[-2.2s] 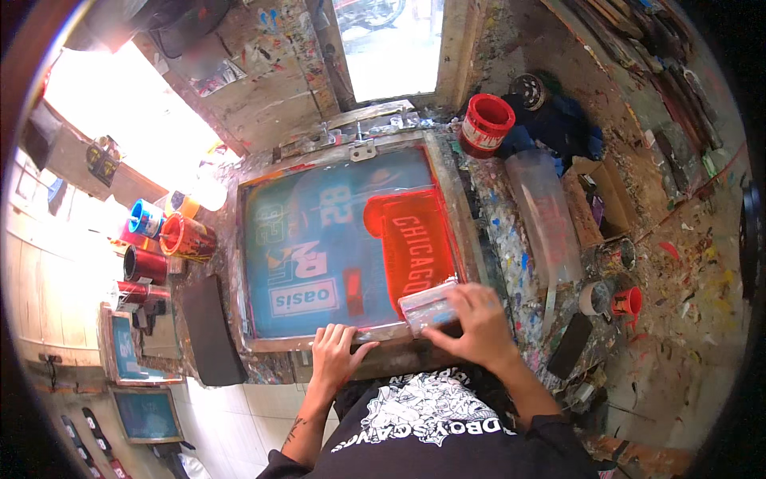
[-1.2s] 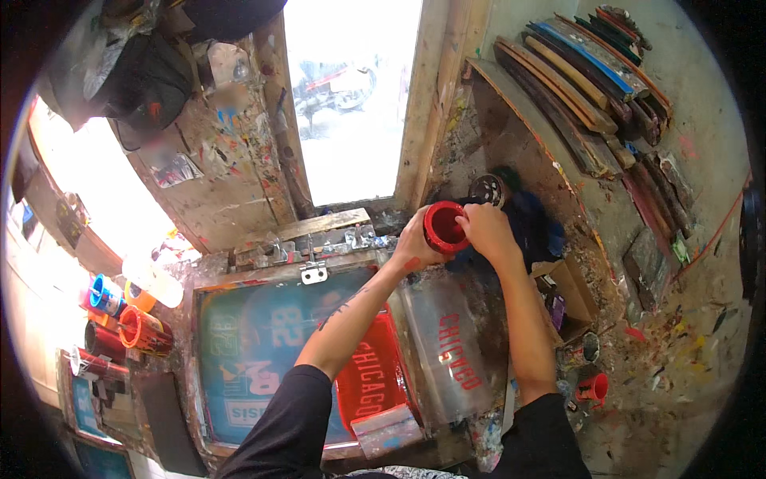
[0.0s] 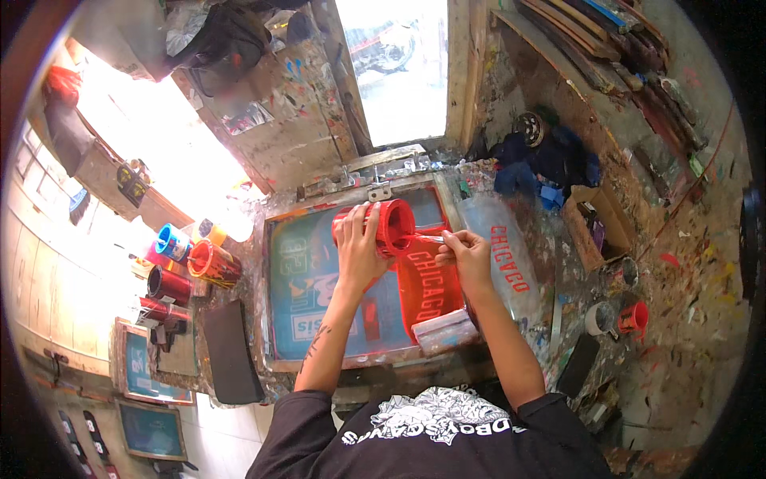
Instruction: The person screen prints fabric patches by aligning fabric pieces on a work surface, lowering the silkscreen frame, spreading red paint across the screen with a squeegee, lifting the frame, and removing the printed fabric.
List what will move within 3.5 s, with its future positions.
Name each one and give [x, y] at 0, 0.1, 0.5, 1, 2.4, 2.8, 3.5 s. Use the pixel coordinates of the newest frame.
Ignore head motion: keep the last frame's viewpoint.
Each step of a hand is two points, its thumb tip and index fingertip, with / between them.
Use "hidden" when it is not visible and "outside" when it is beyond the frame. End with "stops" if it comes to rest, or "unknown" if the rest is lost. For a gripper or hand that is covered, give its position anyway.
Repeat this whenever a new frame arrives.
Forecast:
squeegee: [445, 332] [445, 332] [445, 332] [445, 332] [442, 342] [433, 305] [426, 268]
red paint can: [376, 229] [371, 228] [351, 236] [365, 236] [483, 162] stops
paint-covered spoon: [425, 238] [425, 235] [433, 235] [456, 226] hidden hidden hidden
left hand: [396, 253]/[377, 205] [391, 252]/[371, 204] [371, 255]/[353, 207] [388, 254]/[371, 206] [498, 181]/[463, 145] [391, 368]/[371, 338] [384, 373]/[368, 354]
right hand: [446, 230]/[445, 239] [450, 228]/[449, 237] [461, 227]/[463, 238] [479, 222]/[481, 230] [457, 345]/[461, 326] [437, 303]/[435, 295] [432, 273]/[425, 263]

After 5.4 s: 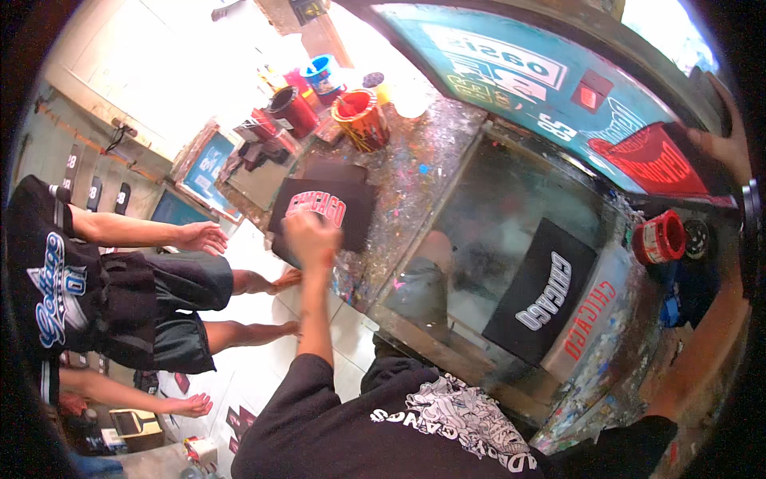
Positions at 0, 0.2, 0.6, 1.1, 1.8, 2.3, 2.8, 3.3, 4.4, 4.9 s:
wooden silkscreen frame: [569, 96] [589, 99] [596, 96] [600, 99] [599, 98] [602, 117] [514, 242] [514, 242] [575, 204] [610, 124]
squeegee: hidden hidden hidden hidden hidden hidden [531, 328] [583, 236] [640, 260] [692, 182]
transparent film with red CHICAGO lettering: [589, 317] [589, 317] [563, 291] [552, 294] [550, 294] [627, 323] [634, 345] stops
black CHICAGO fabric patch: [541, 292] [541, 292] [541, 292] [544, 294] [544, 296] [576, 289] [576, 289] [576, 289] [576, 289] [531, 254]
left hand: [331, 213]/[313, 212] [528, 319]/[541, 291] [498, 312]/[516, 285] [484, 318]/[507, 280] [484, 319]/[510, 280] [572, 380]/[605, 351] [452, 331]/[452, 311] [452, 332]/[456, 311] [534, 276]/[535, 255] [498, 212]/[495, 206]

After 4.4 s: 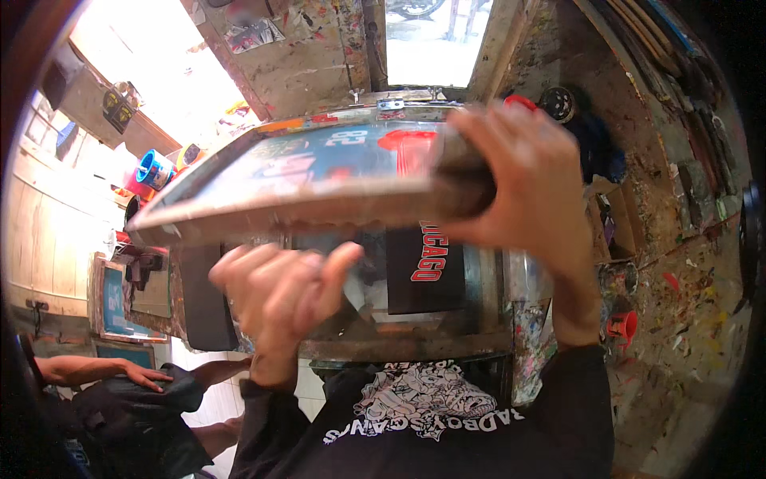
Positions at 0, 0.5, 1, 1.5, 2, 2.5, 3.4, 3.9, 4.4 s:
wooden silkscreen frame: [329, 168] [336, 73] [331, 71] [333, 73] [341, 55] [348, 51] [352, 52] [368, 202] [361, 220]
squeegee: [461, 162] [478, 53] outside outside hidden hidden hidden [454, 266] [428, 221]
transparent film with red CHICAGO lettering: [533, 273] [533, 273] [533, 273] [482, 219] [446, 234] [446, 235] [445, 237] [556, 227] [556, 227]
black CHICAGO fabric patch: [427, 261] [386, 222] [218, 299] [197, 316] hidden hidden hidden hidden hidden
left hand: [362, 246]/[332, 233] [340, 205]/[337, 201] [253, 279]/[241, 288] [507, 294]/[509, 273] [389, 302]/[388, 257] [392, 304]/[391, 257] [381, 272]/[381, 251] [371, 309]/[342, 271] [371, 330]/[363, 311]
right hand: [455, 212]/[459, 125] [430, 61]/outside [480, 15]/outside [447, 26]/outside [426, 5]/outside [436, 5]/[444, 6] [448, 25]/[460, 14] [435, 297]/[461, 256] [415, 223]/[420, 212]

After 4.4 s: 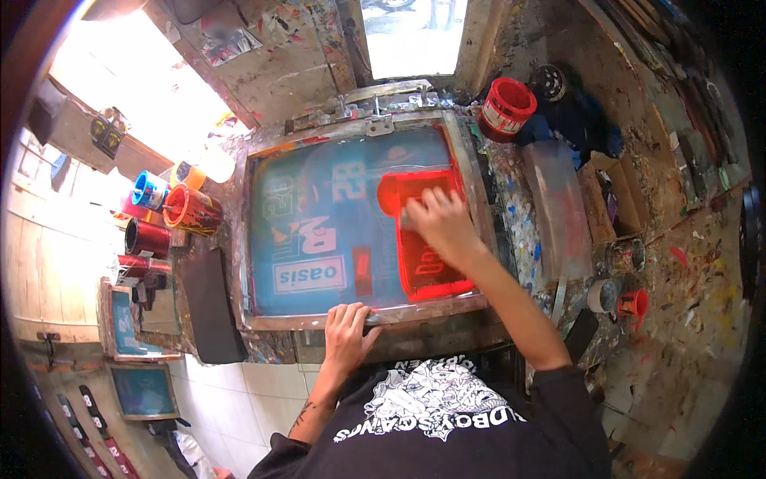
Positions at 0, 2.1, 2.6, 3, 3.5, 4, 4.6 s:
wooden silkscreen frame: [357, 222] hidden [319, 73] [328, 63] [325, 60] [330, 61] [347, 196]
squeegee: [425, 216] hidden hidden hidden hidden hidden [455, 242]
transparent film with red CHICAGO lettering: [557, 213] [557, 213] [437, 230] [437, 229] [439, 233] [438, 235] [510, 218]
black CHICAGO fabric patch: hidden [212, 298] [229, 279] stops
black CHICAGO fabric patch: hidden [429, 240] [429, 240] [427, 243] [428, 243] [427, 243] [424, 292]
left hand: [379, 330]/[368, 312] [217, 315]/[212, 329] [399, 293]/[391, 265] [395, 299]/[386, 258] [397, 300]/[388, 258] [394, 297]/[389, 258] [389, 306]/[354, 271]

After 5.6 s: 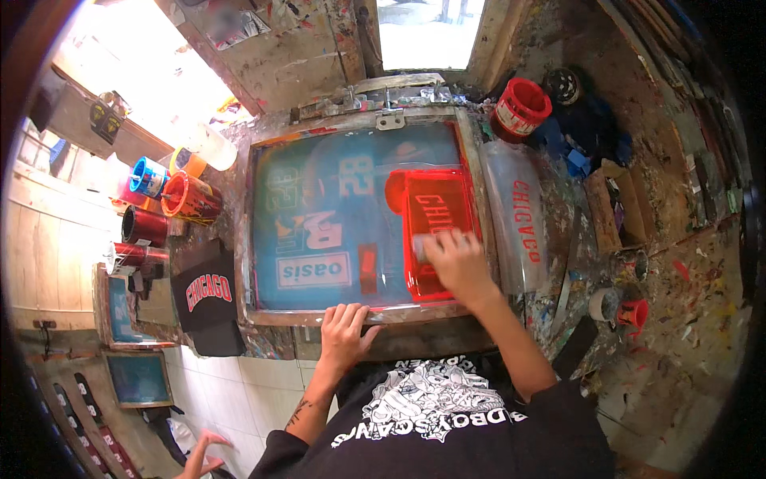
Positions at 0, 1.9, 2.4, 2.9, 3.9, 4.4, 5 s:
wooden silkscreen frame: [361, 216] hidden [334, 54] [332, 45] stops
transparent film with red CHICAGO lettering: [518, 218] [518, 218] [498, 217] [449, 232] stops
black CHICAGO fabric patch: hidden [274, 281] [211, 308] [211, 308] [211, 308] hidden hidden
left hand: [377, 327]/[367, 309] [237, 312]/[230, 310] [463, 285]/[457, 244] [398, 291]/[396, 252] [398, 299]/[395, 250] stops

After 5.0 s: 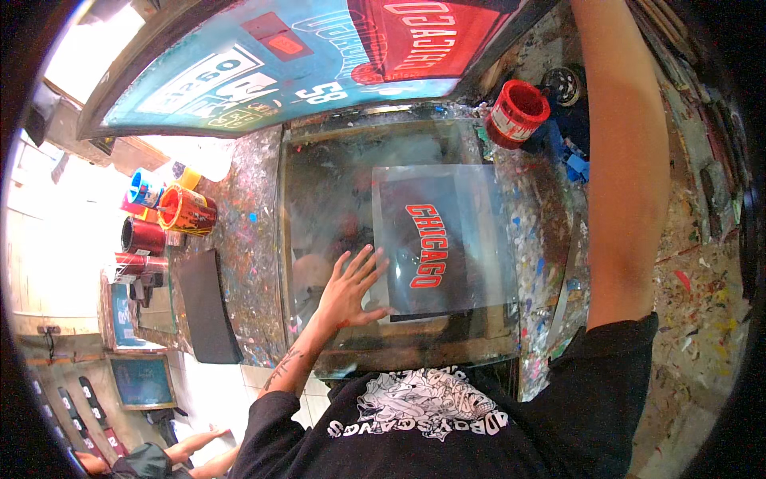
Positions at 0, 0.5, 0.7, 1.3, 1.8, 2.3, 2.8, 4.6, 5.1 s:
wooden silkscreen frame: [305, 57] [305, 52] [307, 52] [355, 226] [355, 226] [355, 226] [355, 226] hidden hidden
squeegee: hidden hidden hidden [435, 283] [427, 187] [427, 178] [433, 169] hidden hidden
transparent film with red CHICAGO lettering: [438, 241] [439, 239] [462, 232] [493, 246] stops
black CHICAGO fabric patch: [426, 248] [420, 245] [420, 245] hidden hidden hidden hidden [184, 291] [182, 313]
left hand: [389, 310]/[386, 261] [384, 289]/[385, 254] [445, 278]/[453, 245] [377, 339]/[366, 322] [383, 335]/[372, 318] [383, 335]/[373, 319] [384, 336]/[376, 319] [173, 326]/[173, 326] [233, 309]/[217, 307]
right hand: [409, 21]/outside [418, 22]/outside [425, 20]/outside [419, 302]/[434, 281] [411, 196]/[416, 180] [411, 188]/[412, 172] [413, 185]/[423, 170] unknown

